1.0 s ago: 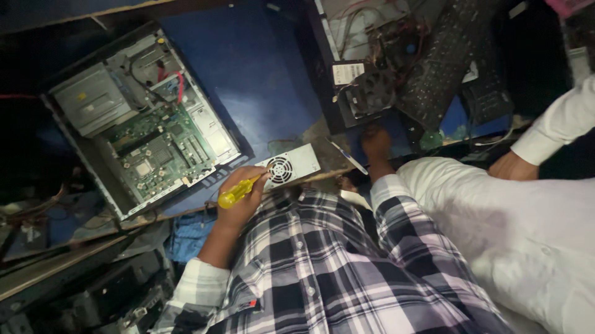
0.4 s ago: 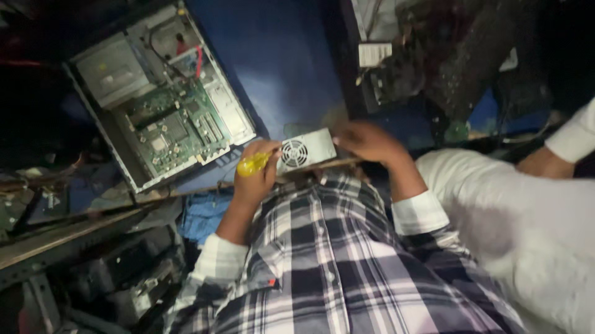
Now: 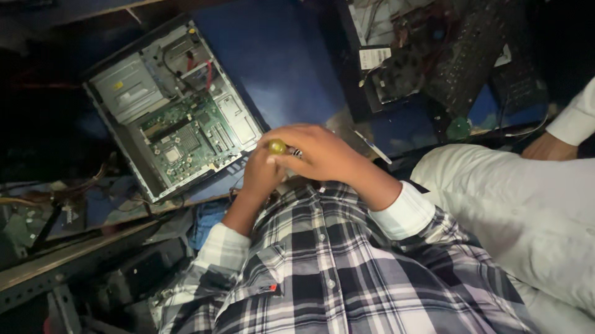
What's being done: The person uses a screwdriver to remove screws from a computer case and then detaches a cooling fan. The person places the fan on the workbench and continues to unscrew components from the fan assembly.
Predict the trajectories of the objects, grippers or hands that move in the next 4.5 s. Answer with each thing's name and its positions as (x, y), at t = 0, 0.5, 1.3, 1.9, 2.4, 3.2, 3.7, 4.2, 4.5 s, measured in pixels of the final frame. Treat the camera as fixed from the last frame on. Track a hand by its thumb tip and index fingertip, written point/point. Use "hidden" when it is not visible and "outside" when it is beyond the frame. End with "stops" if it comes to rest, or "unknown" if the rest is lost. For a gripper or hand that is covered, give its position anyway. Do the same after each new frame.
yellow-handled screwdriver: (277, 148) (280, 145) (279, 148) (288, 144) (290, 143) (295, 126) (295, 155) (278, 141) (277, 135)
left hand: (285, 158)/(286, 150) (285, 155)/(286, 144) (286, 153)/(286, 141) (288, 154)/(285, 142) (301, 168)/(291, 150) (299, 175)/(280, 142) stops
right hand: (268, 161)/(258, 140) (274, 158)/(263, 141) (272, 163)/(258, 141) (266, 140)/(279, 138) (268, 140)/(281, 138) (285, 129)/(286, 120) (278, 159)/(289, 153) (262, 153)/(262, 154) (277, 139)/(271, 130)

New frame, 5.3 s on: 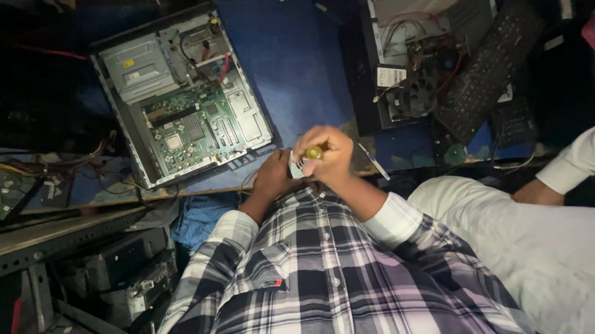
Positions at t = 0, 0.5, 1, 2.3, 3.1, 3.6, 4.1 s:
yellow-handled screwdriver: (313, 153) (309, 156) (305, 143) (298, 156) (301, 140) (299, 149) (295, 152)
left hand: (302, 181)/(292, 148) (301, 183)/(290, 152) (301, 181)/(289, 146) (300, 184)/(293, 156) (286, 158)/(282, 138) (299, 154)/(295, 144) (297, 156)/(296, 145)
right hand: (307, 172)/(309, 147) (312, 157)/(312, 169) (308, 152)/(295, 140) (294, 168)/(294, 152) (300, 148)/(291, 137) (301, 155)/(299, 135) (305, 165)/(294, 145)

